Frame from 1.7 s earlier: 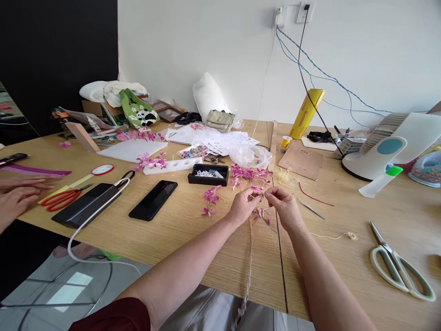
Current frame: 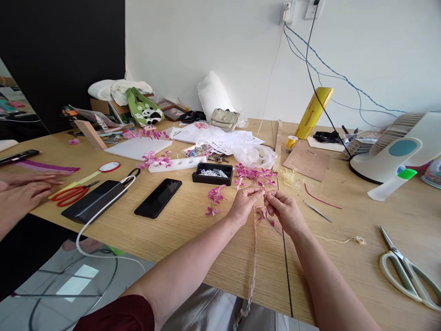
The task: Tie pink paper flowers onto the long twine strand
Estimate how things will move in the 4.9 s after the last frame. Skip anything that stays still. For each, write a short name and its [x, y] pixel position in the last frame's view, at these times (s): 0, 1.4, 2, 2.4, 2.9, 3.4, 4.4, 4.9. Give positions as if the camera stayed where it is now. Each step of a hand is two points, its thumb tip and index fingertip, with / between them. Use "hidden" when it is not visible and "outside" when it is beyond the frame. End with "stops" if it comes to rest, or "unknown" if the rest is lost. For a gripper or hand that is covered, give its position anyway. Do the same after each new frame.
left hand: [266, 191]/[269, 192] [258, 186]/[256, 189] [260, 187]/[259, 191] [260, 188]/[259, 191] [262, 190]/[260, 193] [259, 187]/[257, 190] [266, 192]/[267, 193] [266, 194]/[267, 195]

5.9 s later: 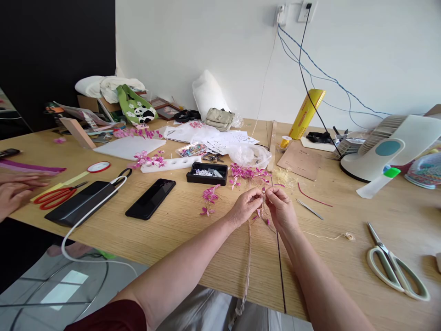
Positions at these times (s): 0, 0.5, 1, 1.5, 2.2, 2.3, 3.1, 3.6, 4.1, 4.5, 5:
pink paper flower: [264, 190] [274, 188] [264, 190] [260, 193] [261, 191] [260, 190] [257, 192] [262, 190] [263, 194] [277, 191] [273, 192]
left hand: [265, 200]/[264, 203] [266, 205]/[267, 206] [269, 200]/[270, 198] [268, 199]/[263, 203] [267, 198]/[264, 196] [266, 196]/[262, 195] [266, 195]/[261, 199] [266, 197]/[267, 198] [268, 200]/[269, 202] [271, 203]/[272, 202] [267, 202]/[263, 191]
right hand: [267, 191]/[269, 195] [275, 189]/[278, 193] [270, 189]/[272, 191] [268, 191]/[270, 195] [268, 190]/[270, 195] [267, 190]/[269, 195] [269, 191]/[271, 196] [272, 189]/[273, 195] [269, 190]/[271, 195] [277, 189]/[280, 195] [274, 189]/[276, 193]

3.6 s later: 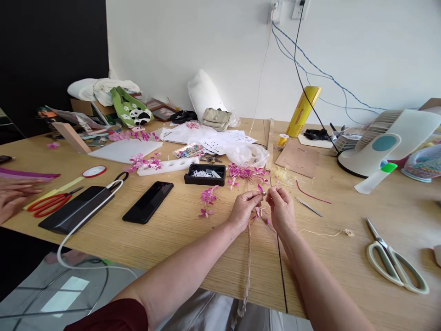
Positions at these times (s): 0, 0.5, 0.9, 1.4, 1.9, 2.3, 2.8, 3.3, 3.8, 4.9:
pink paper flower: [260, 189] [262, 193] [276, 190] [271, 191] [262, 191] [266, 193] [262, 198] [257, 192] hidden hidden
left hand: [265, 196]/[266, 198] [267, 199]/[268, 201] [270, 202]/[271, 201] [266, 201]/[262, 190] [264, 196]/[263, 194] [266, 202]/[266, 196] [264, 204]/[262, 199] [259, 193]/[259, 190] [260, 194]/[260, 193] [247, 184]/[246, 182]
right hand: [270, 188]/[272, 194] [268, 189]/[270, 194] [276, 188]/[279, 194] [273, 188]/[275, 192] [265, 190]/[266, 196] [266, 191]/[268, 197] [265, 192]/[270, 198] [257, 194]/[261, 193] [262, 192]/[262, 194] [267, 200]/[266, 203]

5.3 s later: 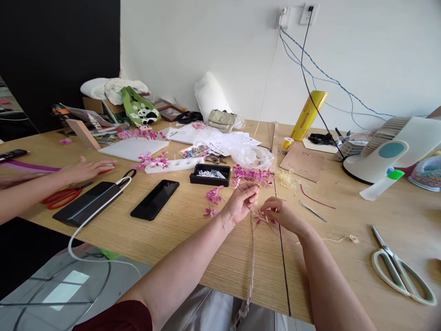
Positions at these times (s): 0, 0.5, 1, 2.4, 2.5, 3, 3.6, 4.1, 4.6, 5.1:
pink paper flower: [271, 221] [274, 189] [273, 192] [281, 188] [279, 189] [266, 188] [259, 188] [262, 192] [269, 199] hidden
left hand: [258, 189]/[258, 187] [267, 197]/[268, 197] [268, 199]/[269, 198] [264, 198]/[266, 196] [264, 198]/[266, 196] [264, 194]/[264, 193] [263, 194]/[262, 192] [268, 199]/[266, 197] [260, 193]/[266, 195] [266, 197]/[265, 198]
right hand: [265, 209]/[262, 213] [272, 193]/[272, 192] [269, 194]/[269, 197] [276, 190]/[277, 194] [275, 190]/[275, 193] [268, 193]/[267, 192] [269, 193]/[273, 191] [270, 192]/[271, 198] [278, 189]/[277, 195] [269, 193]/[270, 197]

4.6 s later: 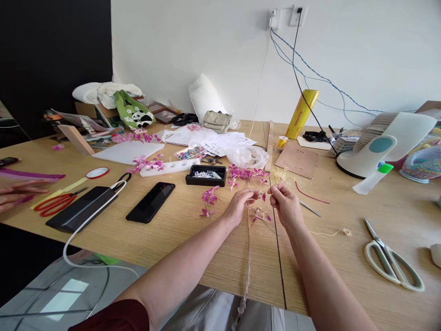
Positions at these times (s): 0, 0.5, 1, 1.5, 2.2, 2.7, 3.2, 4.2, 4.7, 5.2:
left hand: [254, 192]/[260, 193] [260, 195]/[260, 196] [252, 188]/[251, 190] [254, 192]/[254, 190] [256, 192]/[260, 193] [262, 196]/[265, 202] [265, 199]/[267, 203] [257, 192]/[265, 195] [263, 197]/[263, 202] [260, 195]/[266, 201]
right hand: [271, 187]/[271, 193] [263, 191]/[264, 195] [271, 192]/[274, 195] [264, 199]/[267, 204] [267, 191]/[268, 195] [267, 190]/[269, 195] [271, 189]/[272, 196] [275, 186]/[278, 194] [269, 188]/[273, 195] [267, 190]/[270, 197]

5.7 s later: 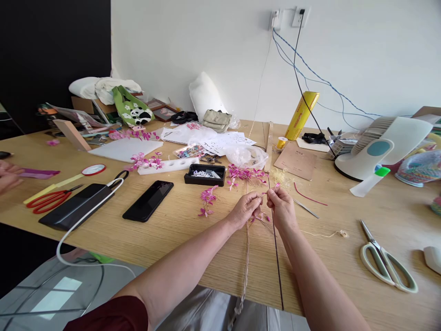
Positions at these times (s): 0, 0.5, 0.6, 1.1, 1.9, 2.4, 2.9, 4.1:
pink paper flower: [276, 188] [292, 186] [292, 186] [277, 187] [285, 185] [281, 185] hidden [269, 190]
left hand: [264, 199]/[261, 205] [256, 192]/[255, 197] [255, 190]/[257, 195] [263, 197]/[264, 202] [259, 193]/[261, 201] [268, 200]/[264, 204] [264, 199]/[260, 203] [250, 187]/[254, 193]
right hand: [268, 189]/[272, 196] [283, 185]/[287, 192] [282, 185]/[285, 192] [271, 187]/[273, 195] [275, 185]/[277, 193] [274, 186]/[275, 191] [277, 185]/[278, 190] [264, 197]/[265, 201]

